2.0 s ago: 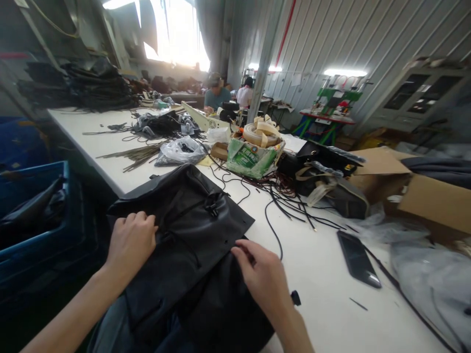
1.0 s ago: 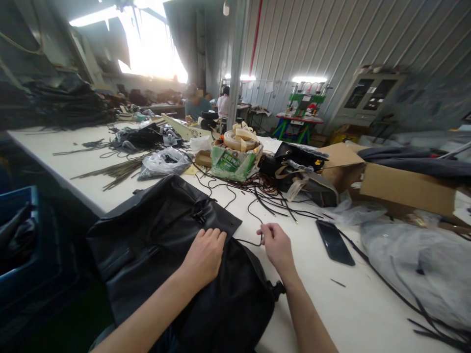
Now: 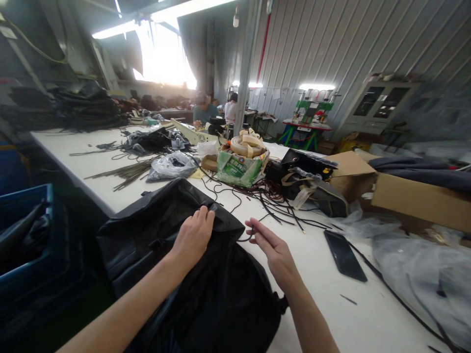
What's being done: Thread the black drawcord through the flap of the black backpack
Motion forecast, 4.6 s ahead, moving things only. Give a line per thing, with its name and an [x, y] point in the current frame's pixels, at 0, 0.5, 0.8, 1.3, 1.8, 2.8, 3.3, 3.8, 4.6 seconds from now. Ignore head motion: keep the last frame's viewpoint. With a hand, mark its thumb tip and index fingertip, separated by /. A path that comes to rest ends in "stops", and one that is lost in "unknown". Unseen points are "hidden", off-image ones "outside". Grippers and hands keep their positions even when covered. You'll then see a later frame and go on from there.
black backpack: [184, 273] [175, 254] [174, 254] [179, 253] [182, 253] [181, 255] [182, 255] stops
black drawcord: [247, 238] [253, 229] [253, 229] [253, 227] [240, 224] [244, 223] [244, 223] [244, 223] [243, 231]
left hand: [203, 228]/[212, 222] [209, 243]/[213, 249] [204, 243]/[206, 246] [212, 243]/[214, 241] [237, 220]/[242, 227] [231, 227]/[235, 231] [233, 222]/[237, 221] [232, 223]/[236, 224] [235, 225]/[237, 229]
right hand: [256, 234]/[251, 220] [223, 284]/[215, 257] [228, 278]/[220, 253] [261, 226]/[255, 228] [244, 230]/[240, 235] [245, 225]/[237, 222] [245, 225]/[237, 221] [245, 226]/[237, 222] [241, 225]/[236, 225]

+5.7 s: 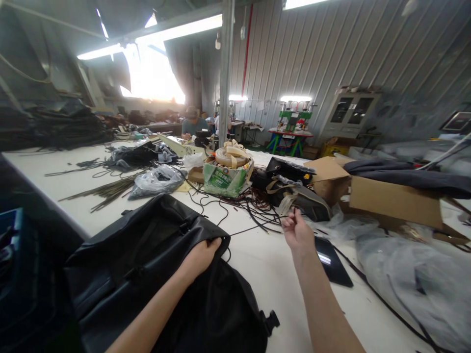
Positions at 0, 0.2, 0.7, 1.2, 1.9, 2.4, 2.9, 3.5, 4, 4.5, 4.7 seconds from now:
black backpack: [162, 277] [161, 279] [161, 278] [164, 276] [163, 274] [165, 275] [161, 278] [153, 270] [151, 268] [150, 266] [153, 278]
black drawcord: [254, 227] [260, 225] [269, 226] [241, 221] [244, 221] [242, 219] [230, 223] [233, 227] [225, 220] [220, 219] [194, 289]
left hand: [219, 239]/[217, 239] [218, 245]/[216, 243] [204, 239]/[215, 247] [210, 248]/[213, 243] [215, 252]/[218, 248] [219, 248]/[219, 250] [205, 266]/[205, 272] [195, 277]/[197, 273] unknown
right hand: [294, 203]/[293, 210] [315, 199]/[314, 203] [322, 198]/[328, 197] [232, 231]/[222, 230] [227, 240]/[218, 242] [226, 241]/[213, 240] [211, 266]/[201, 266] [197, 270]/[203, 273] [170, 336]/[172, 320] outside/[167, 337] [194, 301]/[194, 302]

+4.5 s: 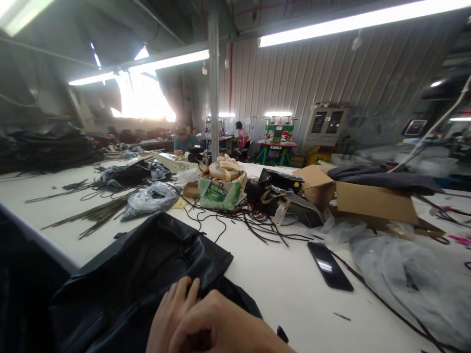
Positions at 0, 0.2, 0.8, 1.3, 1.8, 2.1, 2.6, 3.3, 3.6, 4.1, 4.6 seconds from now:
black backpack: [151, 292] [153, 306] [145, 311] [143, 331] [152, 330] [153, 334] [152, 336] outside outside stops
black drawcord: [221, 233] [200, 313] [205, 289] [196, 283] [197, 280] [196, 279] [198, 284] [187, 272] [199, 261] [169, 309] [172, 279]
left hand: [187, 307]/[200, 284] [192, 302]/[204, 295] [191, 298]/[201, 302] [185, 279]/[190, 285] [190, 281]/[194, 287] [189, 281]/[193, 286] [187, 279]/[195, 270] [180, 259]/[184, 267] [142, 278]/[131, 301] [150, 280]/[151, 286] [167, 246]/[169, 251]
right hand: outside [201, 326]/[201, 327] [205, 289]/[209, 297] [196, 283]/[199, 290] [199, 278]/[201, 286] [200, 278]/[203, 288] [201, 279]/[201, 288] [186, 277]/[187, 288] [189, 255]/[192, 253] [186, 262]/[188, 269] [182, 256]/[175, 260]

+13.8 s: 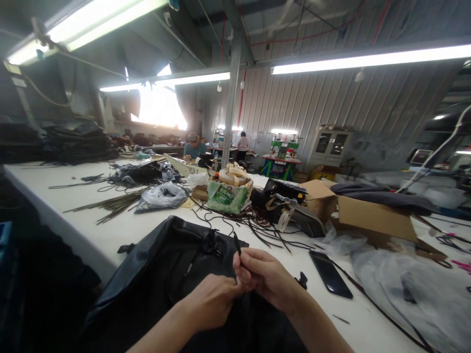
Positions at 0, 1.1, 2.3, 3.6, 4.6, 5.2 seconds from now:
black drawcord: [238, 250] [233, 242] [238, 269] [229, 269] [231, 263] [231, 263]
small black cord stopper: [189, 268] hidden [219, 272] [226, 273] [226, 271] [226, 269]
left hand: [229, 304]/[242, 301] [222, 272]/[229, 271] [223, 267]/[223, 270] [227, 277]/[228, 264] [229, 275]/[227, 264] [228, 271]/[227, 264]
right hand: [242, 253]/[236, 268] [231, 245]/[228, 253] [239, 260]/[235, 269] [226, 264]/[227, 275] [229, 257]/[230, 274] [233, 253]/[233, 274]

